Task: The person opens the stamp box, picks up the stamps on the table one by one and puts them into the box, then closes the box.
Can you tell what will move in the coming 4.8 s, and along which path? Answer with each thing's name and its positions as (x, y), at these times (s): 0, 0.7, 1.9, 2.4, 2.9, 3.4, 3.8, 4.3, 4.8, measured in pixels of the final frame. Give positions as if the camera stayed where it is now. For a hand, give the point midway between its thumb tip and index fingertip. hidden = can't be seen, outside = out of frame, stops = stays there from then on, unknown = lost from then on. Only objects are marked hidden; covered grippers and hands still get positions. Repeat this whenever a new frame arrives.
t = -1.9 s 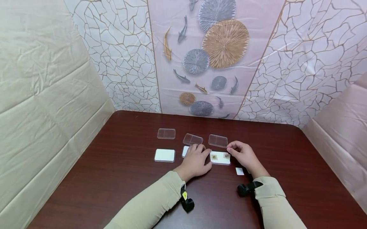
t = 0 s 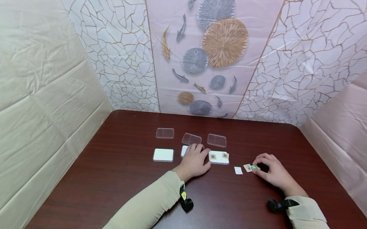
green stamp: (255, 168) (263, 161) (197, 151) (185, 153) stops
left hand: (213, 155) (209, 154) (192, 151) stops
right hand: (255, 168) (265, 158) (202, 148) (190, 149) (196, 146) (237, 157) (239, 167) stops

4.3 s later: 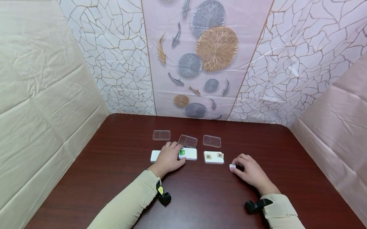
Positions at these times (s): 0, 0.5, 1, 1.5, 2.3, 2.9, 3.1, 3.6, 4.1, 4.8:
green stamp with white back: (233, 167) (234, 164) (226, 162) (219, 164) (219, 163) (197, 153) (192, 153) stops
left hand: (188, 152) (187, 152) (188, 152) (188, 153) (188, 152) (188, 153) (188, 153) (188, 153) (180, 151) (161, 154)
right hand: (234, 167) (235, 165) (227, 163) (221, 165) (222, 163) (203, 151) (197, 150) (195, 154) (214, 149) (251, 157)

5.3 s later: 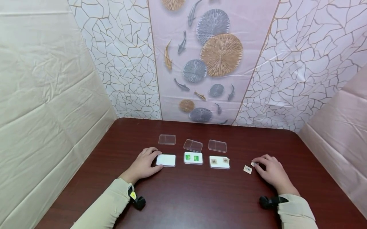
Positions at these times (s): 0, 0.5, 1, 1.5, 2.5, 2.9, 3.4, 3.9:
beige stamp with dark picture: (253, 163) (254, 161) (214, 150) (168, 156) (161, 159) stops
right hand: (256, 163) (257, 159) (220, 148) (172, 155) (173, 151) (219, 157) (251, 166) (249, 168)

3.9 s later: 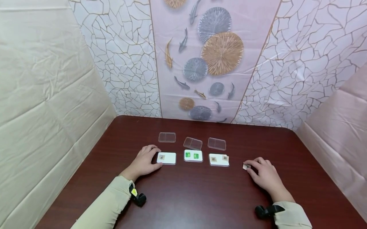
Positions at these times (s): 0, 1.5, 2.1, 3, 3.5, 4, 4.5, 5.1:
beige stamp with dark picture: (247, 167) (244, 169) (241, 168) (245, 168) (244, 167) (232, 163) (199, 161) (175, 162)
right hand: (248, 165) (245, 166) (245, 166) (248, 167) (248, 167) (233, 161) (201, 160) (178, 161)

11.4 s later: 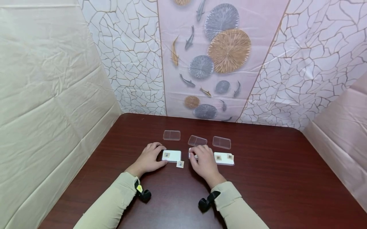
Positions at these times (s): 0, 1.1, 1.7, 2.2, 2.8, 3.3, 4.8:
beige stamp with dark picture: (180, 164) (180, 164) (179, 164) (178, 156) stops
clear plastic box lid: (172, 135) (172, 135) (172, 135) (172, 135) (172, 135) (171, 135) (170, 154)
right hand: (194, 152) (212, 150) (185, 163) (182, 155) (181, 145) (179, 135) (178, 154)

